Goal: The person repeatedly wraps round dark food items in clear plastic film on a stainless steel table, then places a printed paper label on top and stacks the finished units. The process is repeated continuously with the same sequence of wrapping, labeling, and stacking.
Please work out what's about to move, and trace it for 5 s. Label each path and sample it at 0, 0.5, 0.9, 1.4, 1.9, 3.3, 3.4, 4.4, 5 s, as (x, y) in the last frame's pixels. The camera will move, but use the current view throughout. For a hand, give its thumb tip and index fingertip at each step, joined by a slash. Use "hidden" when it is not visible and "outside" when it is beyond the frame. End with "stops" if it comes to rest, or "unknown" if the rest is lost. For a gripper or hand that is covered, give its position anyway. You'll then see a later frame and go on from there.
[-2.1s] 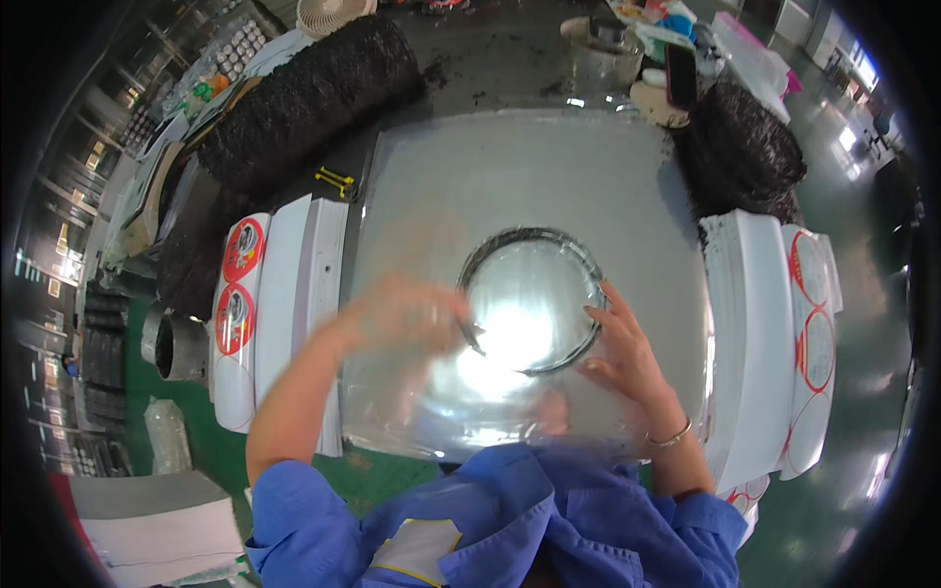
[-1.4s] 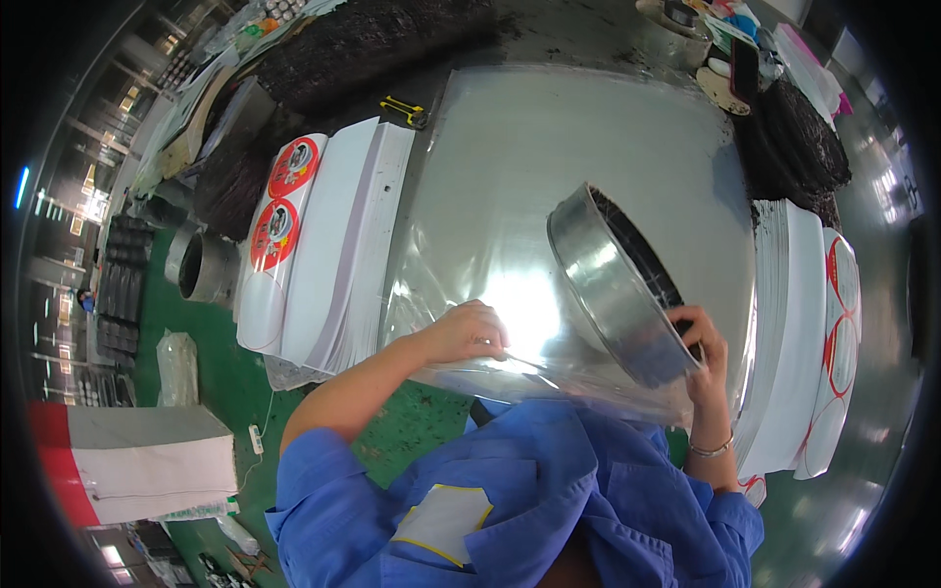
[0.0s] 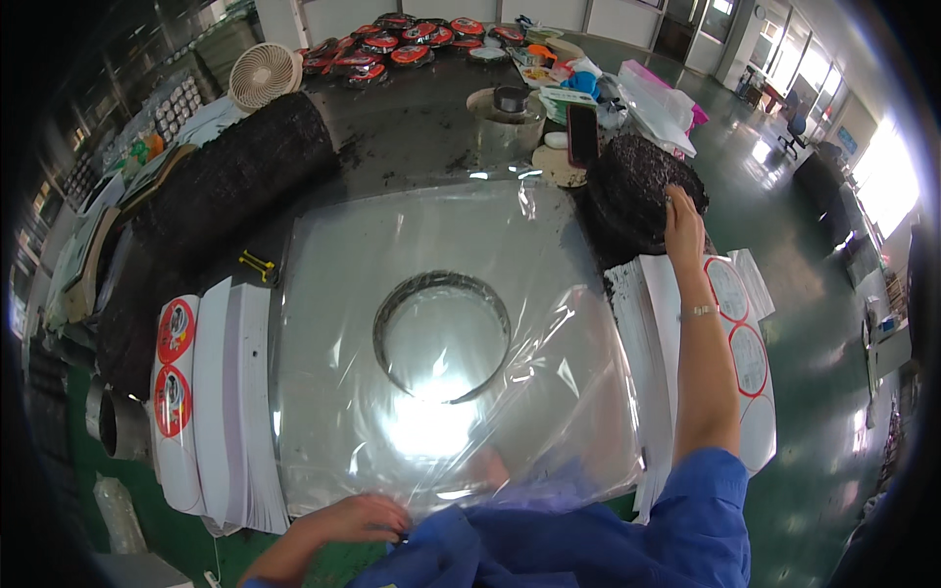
clear plastic film sheet: (448, 345) (448, 345) (448, 345) (448, 345) (448, 345) (424, 356) (419, 359) (439, 320) (455, 350)
round dark seaweed cake: (650, 184) (644, 178) (642, 177) (600, 99) (433, 329) (449, 348) stops
left hand: (397, 537)/(404, 529) (385, 507)/(402, 503) (385, 503)/(399, 496) (384, 479)/(395, 475) (434, 382)/(419, 309) (481, 510)/(500, 478) (493, 534)/(515, 506) (408, 323)/(420, 307) (443, 354)/(462, 314)
right hand: (664, 207)/(667, 189) (641, 194)/(647, 187) (622, 191)/(635, 185) (621, 181)/(618, 169) (470, 377)/(444, 306) (485, 392)/(513, 328) (463, 379)/(486, 321) (465, 393)/(478, 371) (458, 352)/(467, 344)

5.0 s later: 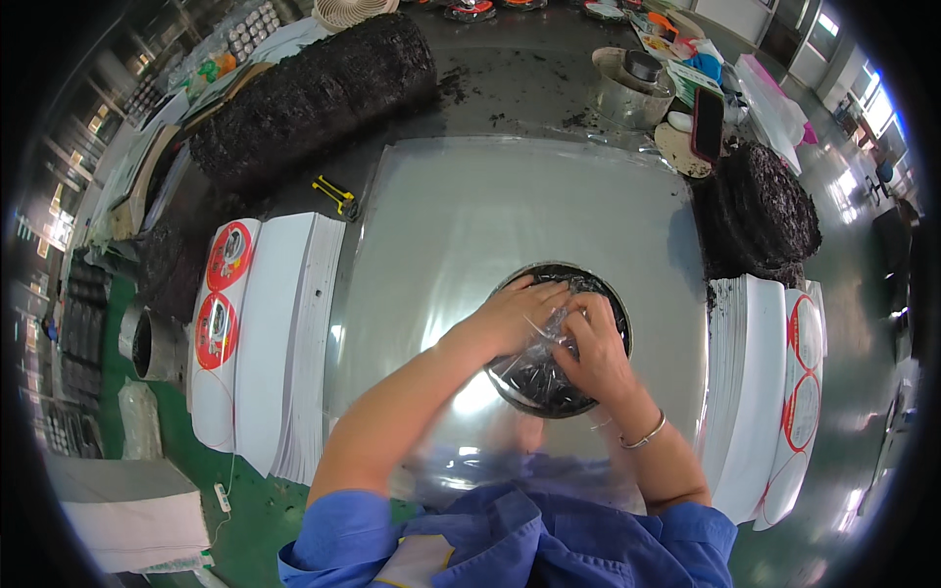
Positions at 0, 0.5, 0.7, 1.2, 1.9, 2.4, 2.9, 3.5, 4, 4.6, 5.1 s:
round white label with red rim: (803, 412) (803, 412) (803, 412) (809, 415) (811, 418) (824, 428) (824, 428) (824, 428) (820, 427) (885, 441) (556, 370)
left hand: (538, 331)/(568, 292) (550, 341)/(560, 299) (544, 343)/(554, 303) (531, 337)/(547, 293) stops
right hand: (559, 338)/(573, 332) (653, 335)/(664, 303) (774, 411)/(795, 402) (783, 420)/(786, 422) (794, 417)/(801, 410) (823, 430)/(825, 435) (767, 444)/(795, 424) (773, 439)/(786, 421) (778, 429)/(782, 427) (862, 449)/(868, 440) (600, 386)/(592, 341)

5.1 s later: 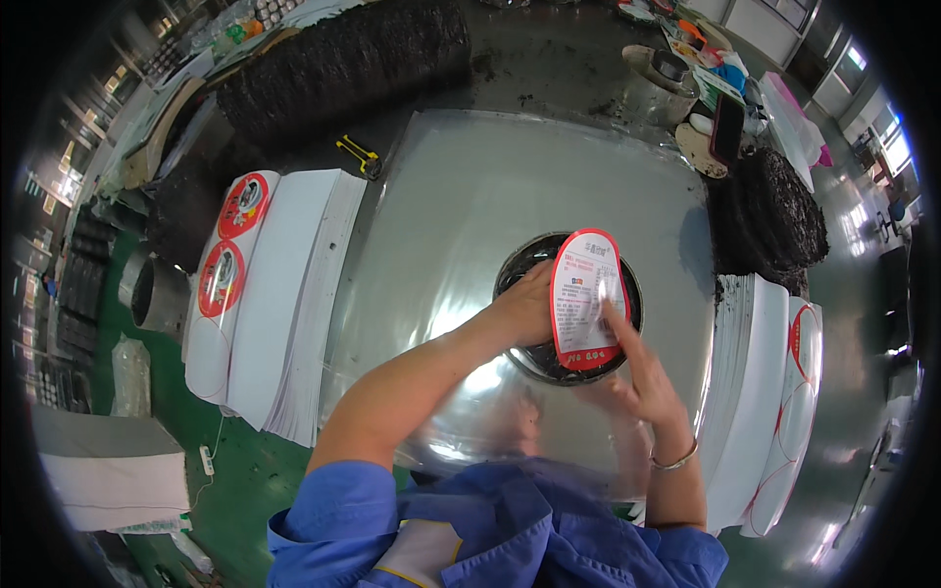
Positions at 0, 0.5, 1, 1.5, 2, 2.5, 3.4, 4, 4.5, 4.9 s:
round metal ring mold: (568, 309) (568, 309) (582, 330) stops
clear plastic film sheet: (559, 312) (559, 312) (647, 330) (675, 358) (637, 353) (597, 292) (540, 89) hidden hidden hidden
round dark seaweed cake: (565, 310) (565, 310) (648, 330) (674, 359) (635, 354) (595, 293) (546, 89) hidden hidden hidden
round white label with red rim: (590, 300) (560, 294) hidden hidden hidden hidden hidden hidden hidden hidden
round red picture label: (221, 278) (221, 278) (221, 278) (221, 278) (224, 275) (109, 287) (542, 85) hidden hidden hidden
round white label with red rim: (806, 343) (806, 343) (806, 343) (806, 343) (806, 343) (806, 343) (806, 343) (806, 343) (804, 346) (843, 309)
left hand: (588, 323)/(597, 278) (453, 278)/(462, 275) (531, 280)/(543, 257) (320, 269)/(309, 248) (252, 283)/(248, 281) (159, 329)/(151, 319) (415, 113)/(435, 95) (654, 377)/(677, 372) (647, 424)/(660, 420) (648, 431)/(660, 425)
right hand: (610, 358)/(606, 310) (529, 336)/(536, 280) (723, 340)/(694, 298) (728, 372)/(713, 349) (701, 363)/(689, 338) (682, 312)/(667, 285) (746, 374)/(737, 348) (789, 376)/(809, 363) (782, 350)/(784, 350) (821, 359)/(824, 349)

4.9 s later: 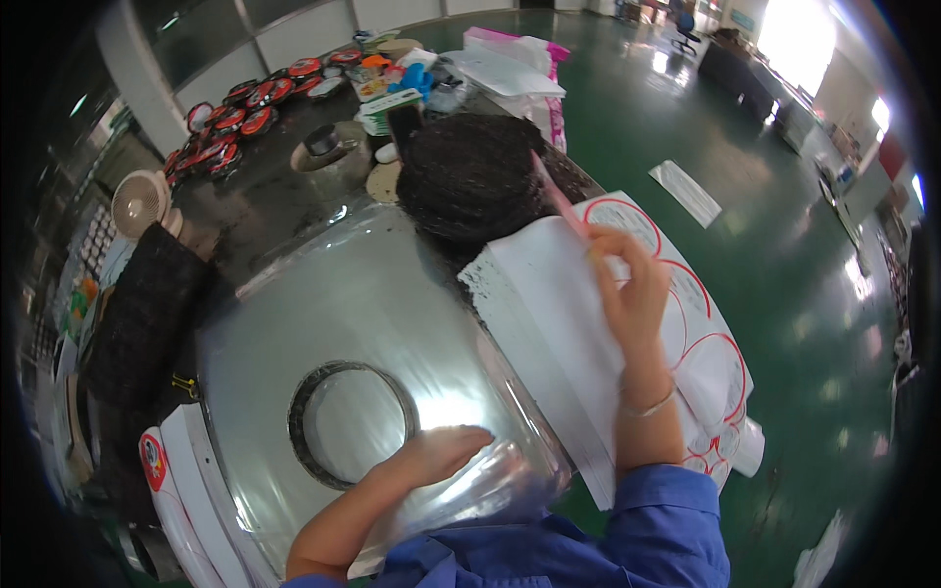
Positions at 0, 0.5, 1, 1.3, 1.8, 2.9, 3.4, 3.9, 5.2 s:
round white label with red rim: (562, 198) (365, 461) (280, 567) stops
white label backing sheet: (678, 309) (678, 309) (675, 306) (589, 355) (583, 355) (583, 355) hidden hidden hidden
bunch of white label sheets: hidden hidden hidden (690, 313) (686, 302) (642, 335) (603, 350) (600, 359) (679, 306)
left hand: (481, 453)/(493, 440) (499, 455)/(514, 447) (525, 442)/(539, 435) (589, 420)/(611, 392) (590, 434)/(608, 401) (589, 447)/(614, 409) (594, 377)/(602, 368) (572, 365)/(578, 370) (606, 450)/(625, 412)
right hand: (587, 267)/(579, 255) (579, 327)/(576, 289) (701, 343)/(721, 318) (604, 450)/(604, 443) (719, 294)/(724, 289) (634, 332)/(648, 335) (610, 380)/(606, 380) (638, 328)/(627, 307) (729, 331)/(732, 337)

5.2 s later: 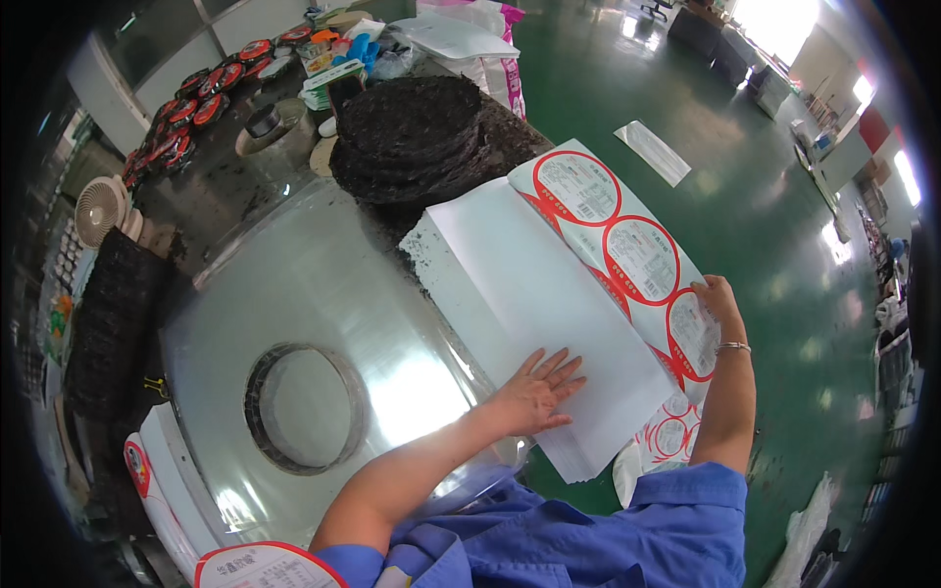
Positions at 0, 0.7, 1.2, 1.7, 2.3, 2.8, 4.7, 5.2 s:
left hand: (566, 417)/(582, 376) (571, 402)/(584, 365) (572, 400)/(583, 364) (587, 376)/(594, 334) (603, 350)/(617, 310) (594, 290)/(601, 259) (541, 481)/(562, 456) (342, 529)/(325, 498)
right hand: (693, 285)/(697, 291) (590, 293)/(590, 254) (600, 275)/(608, 236) (636, 249)/(661, 240) (647, 242)/(664, 248) (654, 238)/(664, 252) (646, 218)/(650, 213) (433, 386)/(408, 345)

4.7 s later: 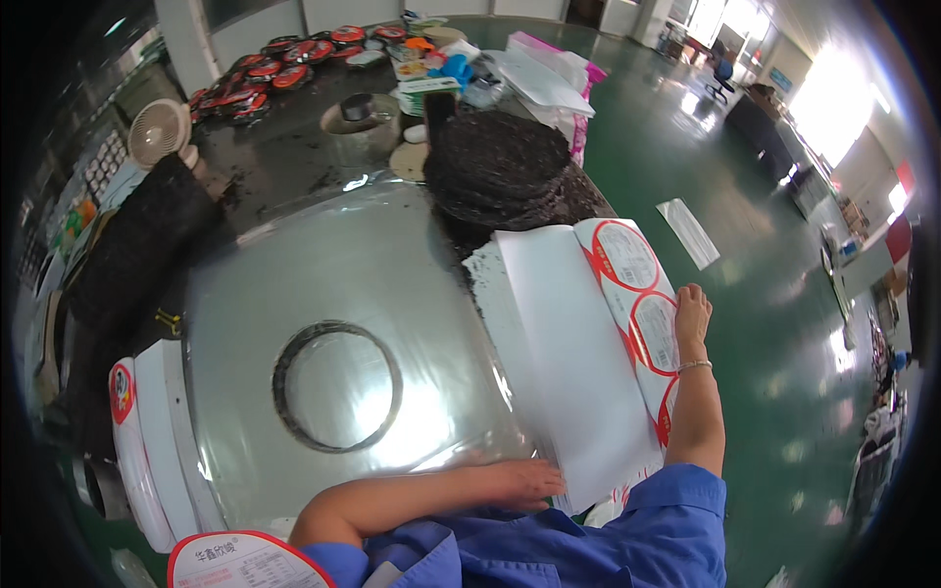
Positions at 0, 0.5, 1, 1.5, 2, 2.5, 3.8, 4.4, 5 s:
round metal ring mold: (337, 387) (337, 387) (352, 377) (373, 378) (351, 502) (315, 464) (300, 363) stops
clear plastic film sheet: (353, 353) (353, 353) (333, 371) (329, 380) (330, 376) (322, 402) (333, 360) (310, 371) (310, 371)
round dark seaweed cake: (498, 153) (498, 153) (498, 153) (498, 153) (498, 153) (498, 153) (501, 154) (290, 354) (318, 352)
left hand: (536, 506)/(559, 487) (333, 514)/(324, 480) (326, 518)/(319, 500) (320, 517)/(317, 514) (306, 486)/(308, 486) (233, 432)/(230, 425) (284, 459)/(287, 455) (264, 421)/(254, 406) (321, 393)/(302, 334)
right hand: (675, 292)/(679, 289) (466, 397)/(456, 355) (421, 413)/(420, 381) (441, 409)/(448, 391) (415, 505)/(425, 494) (382, 491)/(391, 452) (484, 173)/(502, 163) (334, 409)/(307, 380) (349, 395)/(324, 328)

